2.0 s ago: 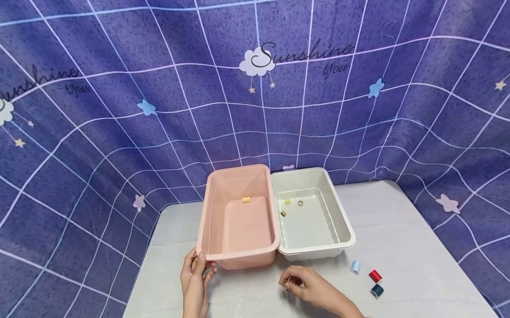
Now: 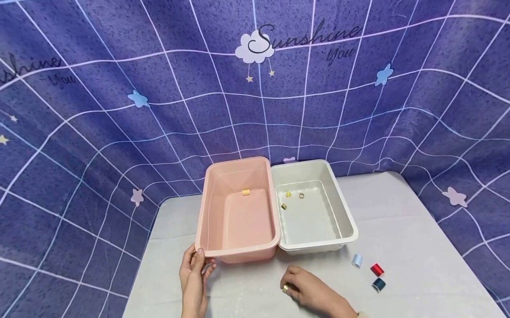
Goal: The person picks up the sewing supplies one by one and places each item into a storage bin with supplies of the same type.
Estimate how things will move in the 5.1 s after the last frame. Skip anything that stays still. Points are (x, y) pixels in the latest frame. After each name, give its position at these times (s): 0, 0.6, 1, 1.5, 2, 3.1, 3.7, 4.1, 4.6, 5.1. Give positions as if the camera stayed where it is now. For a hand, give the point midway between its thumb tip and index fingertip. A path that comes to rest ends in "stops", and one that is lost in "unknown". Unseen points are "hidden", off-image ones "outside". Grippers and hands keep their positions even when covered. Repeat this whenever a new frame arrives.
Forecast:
gold thimble ring: (285, 287) (283, 275) (281, 262) (291, 236) (300, 209) (304, 235) stops
right hand: (277, 291) (276, 277) (275, 267) (286, 240) (293, 211) (323, 210) (338, 212) (348, 217) (354, 224) (351, 254)

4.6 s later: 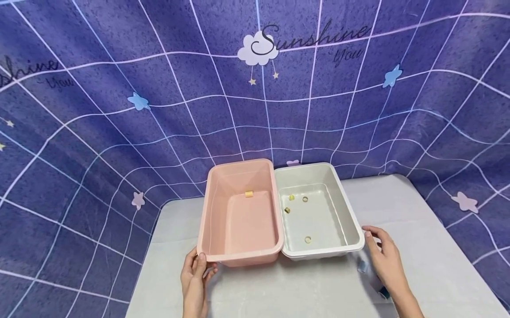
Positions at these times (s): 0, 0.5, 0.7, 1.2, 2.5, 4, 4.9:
light blue thread spool: (362, 266) (362, 266) (363, 266) (361, 270) (367, 256) (344, 215) (312, 201)
red thread spool: hidden hidden hidden hidden (375, 265) (356, 227) (321, 210)
right hand: (360, 229) (356, 260) (355, 262) (355, 271) (359, 257) (336, 217) (305, 203)

